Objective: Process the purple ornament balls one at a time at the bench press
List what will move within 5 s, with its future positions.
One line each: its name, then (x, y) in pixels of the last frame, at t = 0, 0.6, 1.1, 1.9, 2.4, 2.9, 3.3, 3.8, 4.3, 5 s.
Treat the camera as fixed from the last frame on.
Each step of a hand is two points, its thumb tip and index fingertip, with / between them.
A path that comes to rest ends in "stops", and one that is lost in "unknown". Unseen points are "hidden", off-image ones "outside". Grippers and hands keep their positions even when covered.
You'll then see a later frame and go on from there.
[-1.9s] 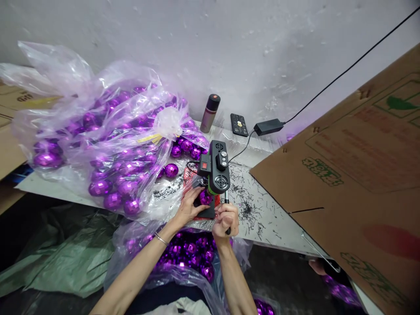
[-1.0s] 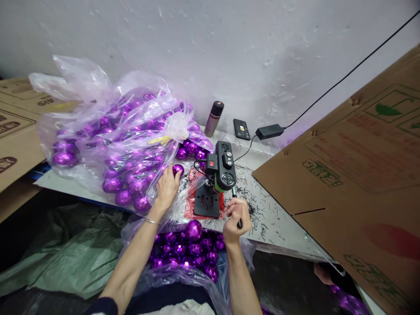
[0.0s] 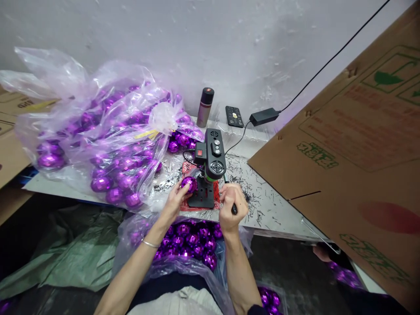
purple ornament ball: (189, 186) (203, 188) (204, 189) (205, 190) (206, 190) (205, 188) (190, 226) hidden hidden hidden
purple ornament ball: hidden hidden hidden hidden hidden hidden hidden hidden (174, 143) (190, 186)
black-handled press lever: (233, 206) (236, 204) (235, 205) (226, 212) (226, 212) (239, 203) (235, 206) (233, 206) (233, 206) (238, 199)
left hand: (190, 184)/(189, 178) (207, 193)/(202, 180) (207, 196)/(203, 182) (207, 196)/(203, 181) (209, 197)/(205, 181) (208, 196)/(203, 181) (191, 234)/(187, 215) (176, 231)/(186, 218) (179, 151)/(178, 140) (193, 187)/(191, 178)
right hand: (230, 190)/(220, 203) (233, 188)/(222, 200) (232, 190)/(221, 202) (225, 202)/(214, 207) (226, 203)/(216, 209) (237, 183)/(225, 199) (234, 189)/(222, 203) (232, 190)/(221, 204) (231, 191)/(220, 203) (235, 182)/(225, 199)

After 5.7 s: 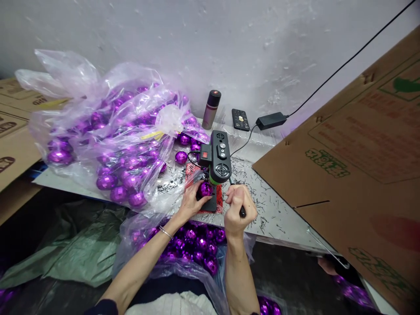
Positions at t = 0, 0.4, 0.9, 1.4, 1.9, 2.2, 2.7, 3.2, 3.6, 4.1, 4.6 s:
purple ornament ball: (206, 189) (207, 191) (207, 191) (207, 192) (208, 191) (208, 191) (208, 190) (203, 210) hidden hidden hidden
purple ornament ball: (181, 158) (181, 158) (181, 158) (181, 158) (181, 158) (181, 158) (181, 158) (181, 158) (183, 156) (189, 184) (206, 191)
black-handled press lever: (241, 208) (240, 209) (229, 216) (229, 216) (229, 216) (228, 216) (225, 214) (234, 213) (232, 213) (242, 206) (240, 210)
left hand: (209, 196)/(203, 181) (210, 198)/(205, 182) (211, 199)/(206, 183) (211, 198)/(206, 183) (210, 198)/(206, 183) (211, 198)/(206, 183) (210, 198)/(206, 183) (204, 222)/(197, 197) (187, 159)/(184, 151) (190, 184)/(187, 177) (209, 196)/(203, 183)
right hand: (237, 190)/(227, 205) (237, 191)/(226, 206) (228, 205)/(217, 211) (229, 204)/(218, 211) (228, 208)/(217, 212) (229, 208)/(217, 212) (224, 208)/(215, 212) (232, 199)/(222, 211) (230, 200)/(220, 211) (238, 188)/(227, 206) (235, 193)/(225, 206)

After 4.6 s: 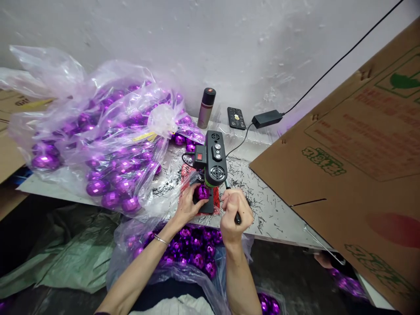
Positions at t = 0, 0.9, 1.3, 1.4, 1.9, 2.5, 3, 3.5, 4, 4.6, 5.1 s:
purple ornament ball: (203, 192) (203, 193) (203, 193) (202, 193) (204, 192) (195, 230) hidden hidden hidden hidden hidden
purple ornament ball: hidden hidden hidden hidden hidden hidden (192, 148) (186, 154) (183, 186) (202, 191) (203, 191)
black-handled press lever: (236, 214) (225, 220) (225, 220) (225, 219) (219, 218) (234, 213) (230, 216) (230, 215) (236, 208) (235, 211) (225, 217)
left hand: (205, 198)/(199, 184) (206, 200)/(199, 185) (206, 200)/(200, 186) (206, 200)/(200, 185) (207, 200)/(200, 185) (200, 232)/(194, 206) (195, 151)/(191, 144) (193, 149)/(187, 147) (182, 184)/(182, 178) (206, 198)/(200, 183) (206, 199)/(200, 184)
right hand: (232, 197)/(221, 211) (223, 210)/(213, 215) (224, 211)/(213, 216) (224, 211)/(213, 215) (219, 212)/(211, 215) (231, 197)/(220, 211) (228, 201)/(219, 215) (228, 201)/(218, 214) (233, 191)/(224, 208) (231, 193)/(222, 209) (224, 207)/(213, 214)

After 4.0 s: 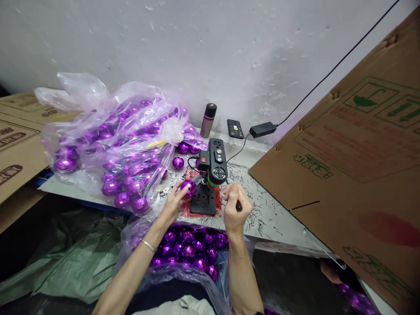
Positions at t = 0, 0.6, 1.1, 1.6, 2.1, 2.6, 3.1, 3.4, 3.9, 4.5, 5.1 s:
purple ornament ball: (188, 188) (206, 194) (207, 194) (206, 195) (206, 195) (207, 195) (200, 224) hidden hidden hidden hidden
purple ornament ball: (178, 164) (178, 164) (178, 164) (178, 164) (178, 164) (178, 164) (178, 164) (181, 161) (188, 185) (203, 192) (207, 193)
black-handled press lever: (237, 202) (237, 205) (228, 214) (227, 216) (227, 215) (226, 216) (233, 211) (232, 211) (235, 208) (234, 209) (232, 212)
left hand: (188, 186)/(188, 181) (209, 201)/(203, 187) (209, 201)/(204, 187) (209, 201)/(204, 188) (209, 200)/(204, 187) (209, 200)/(204, 187) (192, 204)/(187, 185) (186, 168)/(190, 161) (187, 184)/(186, 178) (206, 198)/(200, 187) (210, 201)/(205, 187)
right hand: (234, 187)/(227, 203) (233, 190)/(225, 204) (226, 205)/(217, 211) (226, 207)/(216, 212) (225, 208)/(217, 213) (226, 205)/(217, 212) (229, 197)/(221, 209) (229, 199)/(220, 209) (231, 195)/(223, 206) (231, 195)/(223, 206) (229, 200)/(220, 208)

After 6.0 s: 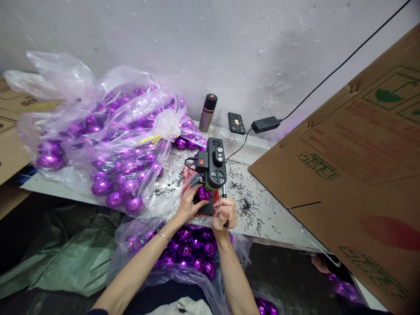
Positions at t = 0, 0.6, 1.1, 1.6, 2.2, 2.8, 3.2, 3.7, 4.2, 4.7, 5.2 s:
purple ornament ball: hidden hidden hidden (161, 168) (182, 189) (198, 192) (201, 193) (203, 194) stops
black-handled press lever: (226, 219) (239, 210) (232, 217) (231, 216) (230, 216) (230, 216) (231, 217) (230, 218) (226, 219) stops
left hand: (207, 200)/(203, 186) (206, 200)/(202, 185) (183, 216)/(185, 199) (166, 174)/(166, 162) (181, 184)/(183, 179) (202, 197)/(196, 183) (204, 199)/(201, 183) (207, 202)/(202, 185) stops
right hand: (226, 211)/(215, 215) (234, 196)/(224, 210) (230, 201)/(219, 213) (229, 202)/(219, 214) (228, 203)/(218, 214) (227, 203)/(218, 213) (227, 203)/(218, 212) (226, 205)/(217, 213) (225, 209)/(214, 214) stops

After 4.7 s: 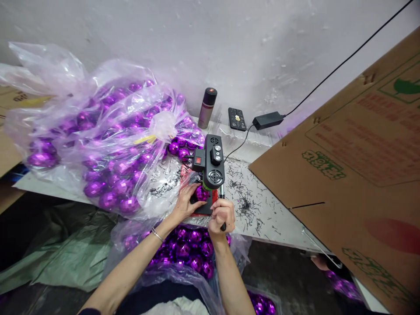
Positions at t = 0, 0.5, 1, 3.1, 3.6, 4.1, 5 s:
purple ornament ball: hidden hidden hidden hidden hidden (181, 154) (165, 198)
black-handled press lever: (222, 221) (222, 221) (220, 221) (227, 222) (225, 221) (235, 202) (233, 205)
clear plastic bag of purple balls: (178, 253) (178, 253) (178, 253) (180, 251) (179, 257) (179, 257) (186, 258)
left hand: (205, 201)/(201, 184) (205, 201)/(201, 185) (205, 201)/(201, 185) (196, 236)/(198, 229) (172, 202)/(183, 204) (181, 160)/(186, 153) (166, 200)/(166, 191)
right hand: (221, 212)/(210, 216) (220, 213)/(210, 216) (219, 211)/(210, 216) (222, 210)/(212, 217) (222, 209)/(212, 216) (223, 212)/(241, 197) (151, 304)/(147, 297)

